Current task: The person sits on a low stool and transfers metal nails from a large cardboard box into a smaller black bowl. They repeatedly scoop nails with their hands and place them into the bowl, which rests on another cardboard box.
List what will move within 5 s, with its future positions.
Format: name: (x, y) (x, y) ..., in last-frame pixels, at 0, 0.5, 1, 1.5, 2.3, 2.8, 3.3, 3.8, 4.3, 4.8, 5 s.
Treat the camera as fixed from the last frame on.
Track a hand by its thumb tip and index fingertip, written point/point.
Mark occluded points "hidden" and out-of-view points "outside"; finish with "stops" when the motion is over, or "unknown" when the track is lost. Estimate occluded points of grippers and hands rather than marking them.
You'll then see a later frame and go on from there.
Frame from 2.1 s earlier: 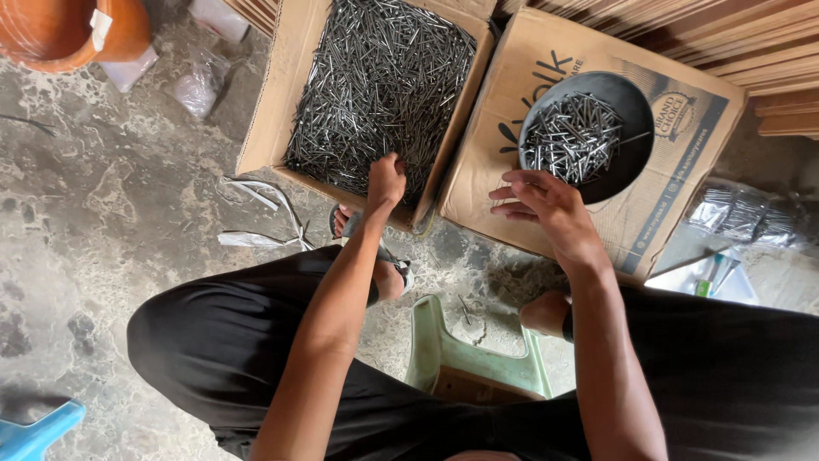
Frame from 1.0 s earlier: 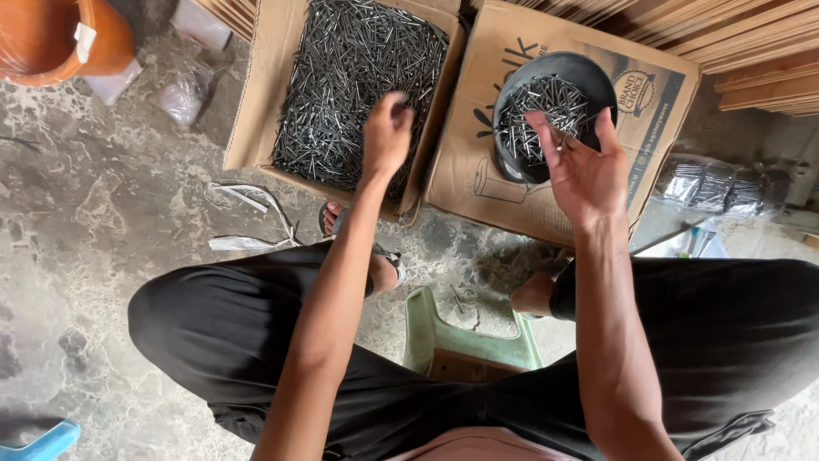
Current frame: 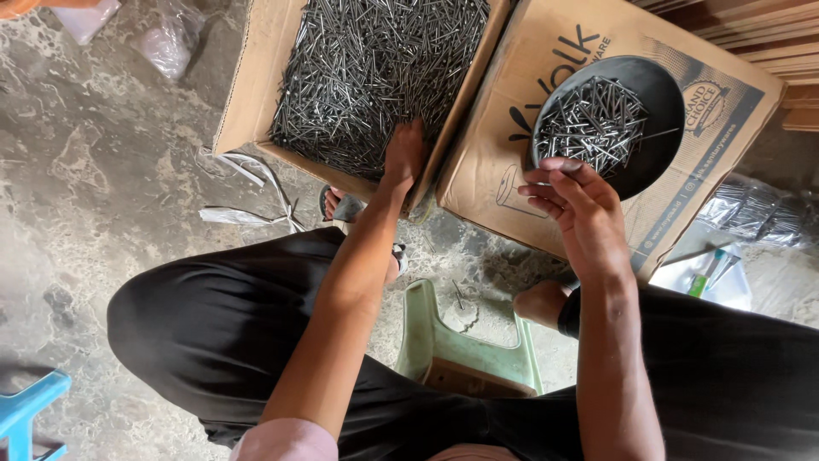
small bunch of metal nails: hidden (389, 129) (402, 111) (601, 153) hidden hidden hidden hidden hidden hidden hidden
small bunch of metal nails: hidden hidden hidden hidden hidden hidden (417, 93) (607, 159) hidden hidden hidden
left hand: (424, 145)/(417, 130) (398, 137)/(398, 143) (402, 111)/(405, 116) (593, 187)/(610, 165) (409, 165)/(415, 154) (406, 152)/(409, 149) (417, 99)/(422, 95) (598, 182)/(624, 178) (419, 99)/(420, 90) (364, 113)/(369, 94) (372, 113)/(374, 110)
right hand: (557, 175)/(543, 162) (552, 178)/(543, 169) (541, 179)/(536, 170) (630, 160)/(597, 144) (572, 172)/(544, 158) (570, 173)/(545, 163) (566, 171)/(543, 161) (641, 149)/(583, 135) (656, 157)/(613, 150) (542, 175)/(539, 156) (531, 176)/(523, 162)

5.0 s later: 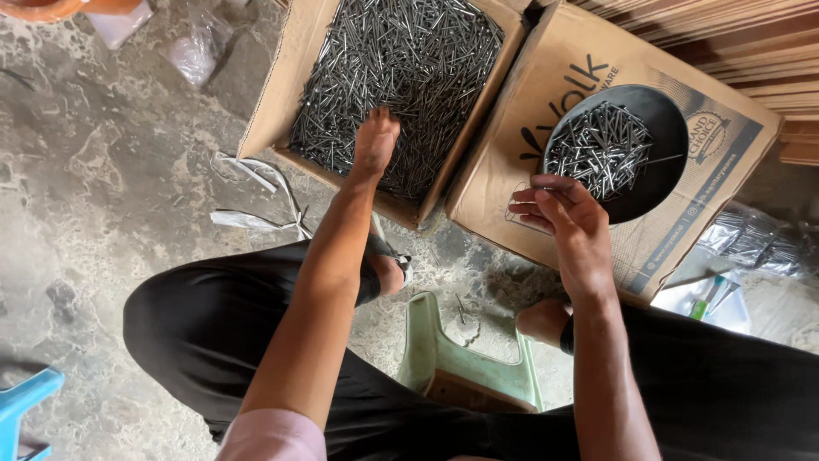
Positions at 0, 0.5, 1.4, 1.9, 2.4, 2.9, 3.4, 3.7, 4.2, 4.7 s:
small bunch of metal nails: hidden (408, 129) (613, 194) hidden hidden hidden hidden hidden hidden hidden
small bunch of metal nails: hidden hidden hidden hidden hidden (389, 116) (549, 100) (619, 179) hidden hidden
left hand: (385, 127)/(387, 125) (414, 135)/(416, 128) (601, 246)/(633, 222) (385, 140)/(386, 105) (373, 148)/(380, 149) (396, 121)/(400, 120) (535, 109)/(543, 102) (619, 211)/(627, 205) (385, 158)/(393, 123) (387, 156)/(389, 152)
right hand: (541, 193)/(534, 180) (536, 199)/(530, 186) (615, 187)/(598, 176) (678, 178)/(599, 160) (675, 183)/(599, 174) (740, 206)/(683, 162) (596, 178)/(553, 166) (649, 176)/(608, 164) (666, 180)/(599, 177) (624, 177)/(583, 172)

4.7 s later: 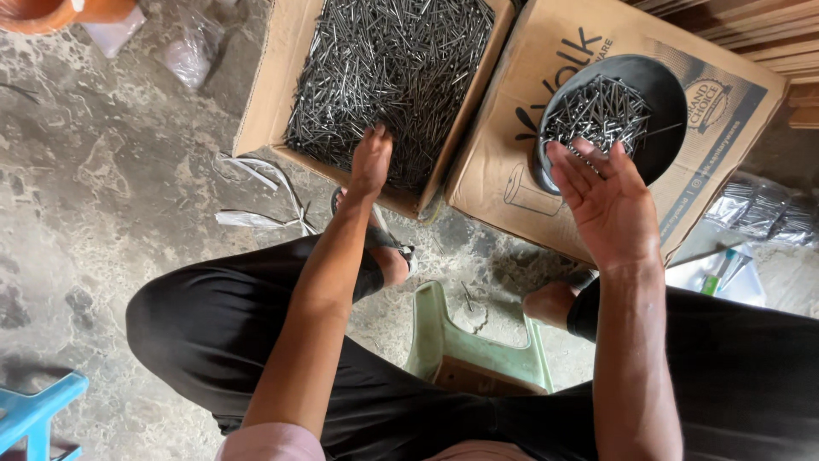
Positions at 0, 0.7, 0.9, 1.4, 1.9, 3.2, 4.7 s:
small bunch of metal nails: hidden (390, 101) (471, 71) (626, 154) hidden hidden hidden
left hand: (386, 146)/(387, 141) (393, 98)/(399, 105) (453, 85)/(470, 72) (603, 195)/(632, 180) (394, 154)/(401, 123) (388, 124)/(390, 105) (394, 163)/(401, 147)
right hand: (619, 146)/(577, 144) (615, 148)/(577, 149) (589, 157)/(565, 153) (646, 154)/(608, 144) (684, 144)/(602, 136) (607, 152)/(579, 142) (614, 145)/(564, 139)

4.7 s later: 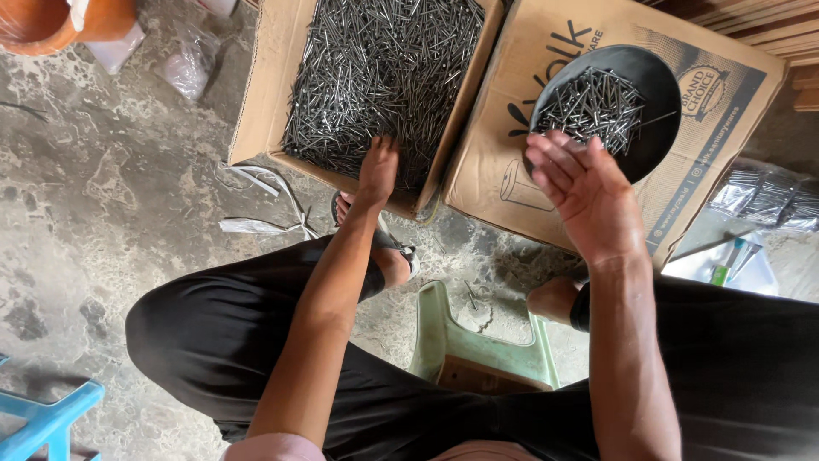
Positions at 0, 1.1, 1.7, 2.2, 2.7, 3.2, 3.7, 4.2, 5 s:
small bunch of metal nails: hidden hidden hidden hidden (381, 136) (398, 96) (596, 149) hidden hidden
left hand: (390, 165)/(396, 149) (534, 117)/(550, 110) (409, 105)/(419, 89) (386, 165)/(386, 150) (391, 153)/(391, 151) (407, 102)/(412, 96) (576, 165)/(593, 165) (395, 147)/(398, 129) (390, 161)/(395, 152)
right hand: (598, 139)/(551, 135) (599, 139)/(542, 138) (642, 134)/(580, 133) (600, 140)/(551, 138) (599, 140)/(553, 140) (576, 152)/(548, 144) (613, 144)/(578, 132) (596, 149)/(571, 131) (564, 161)/(545, 142)

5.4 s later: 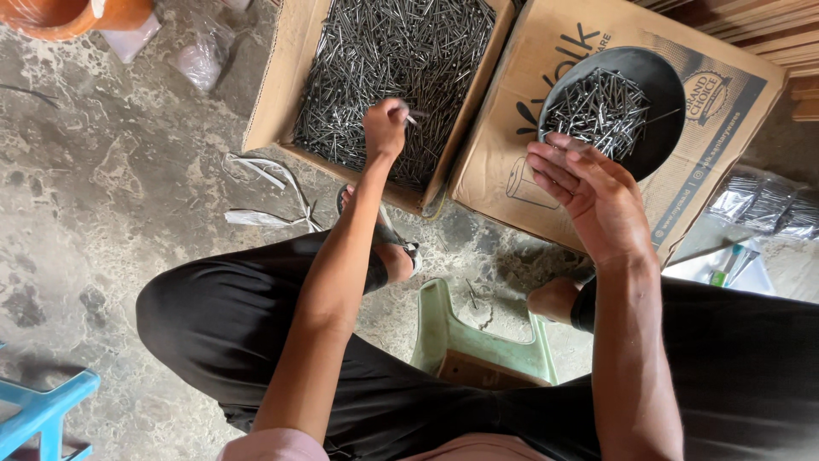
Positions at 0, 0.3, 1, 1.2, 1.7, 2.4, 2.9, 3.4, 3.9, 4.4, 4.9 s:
small bunch of metal nails: (406, 115) (511, 76) hidden hidden hidden hidden hidden hidden hidden hidden hidden
small bunch of metal nails: hidden hidden hidden hidden hidden hidden hidden hidden (393, 148) (423, 98) (601, 156)
left hand: (404, 109)/(409, 109) (502, 72)/(508, 60) (419, 111)/(424, 98) (405, 175)/(419, 147) (409, 171)/(417, 158) (509, 93)/(541, 93) (597, 164)/(614, 148) (401, 171)/(411, 144) (400, 163)/(404, 159) (430, 99)/(430, 88) (576, 168)/(636, 166)
right hand: (573, 155)/(552, 137) (554, 163)/(536, 145) (677, 133)/(611, 118) (654, 128)/(595, 120) (608, 138)/(574, 119) (587, 141)/(563, 134) (619, 143)/(602, 137) (629, 133)/(587, 126) (616, 138)/(576, 129) (594, 145)/(564, 134) (615, 139)/(579, 129)

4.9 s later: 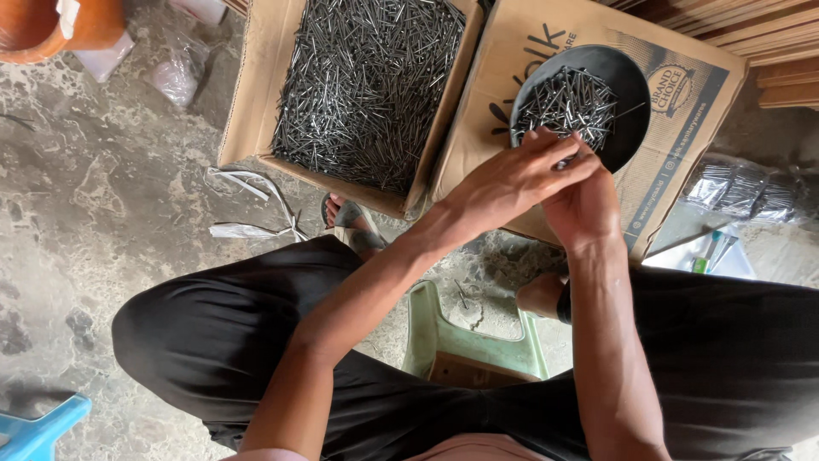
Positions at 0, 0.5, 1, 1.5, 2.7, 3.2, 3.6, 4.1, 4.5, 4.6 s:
small bunch of metal nails: hidden hidden hidden hidden (385, 126) (538, 139) hidden hidden hidden hidden
small bunch of metal nails: hidden hidden hidden hidden hidden hidden hidden (388, 152) (454, 86) (493, 92)
left hand: (545, 169)/(599, 165) (424, 109)/(424, 78) (391, 193)/(391, 178) (390, 177)/(391, 173) (386, 127)/(384, 122) (531, 127)/(538, 130) (389, 178)/(402, 157) (398, 181)/(405, 174) (449, 92)/(451, 85) (480, 95)/(493, 83)
right hand: (580, 140)/(546, 131) (622, 131)/(566, 130) (634, 139)/(576, 153) (593, 162)/(611, 134) (536, 186)/(535, 165) (578, 144)/(559, 146) (573, 139)/(546, 131) (553, 147)/(536, 135) (541, 149)/(522, 145) (550, 141)/(518, 143)

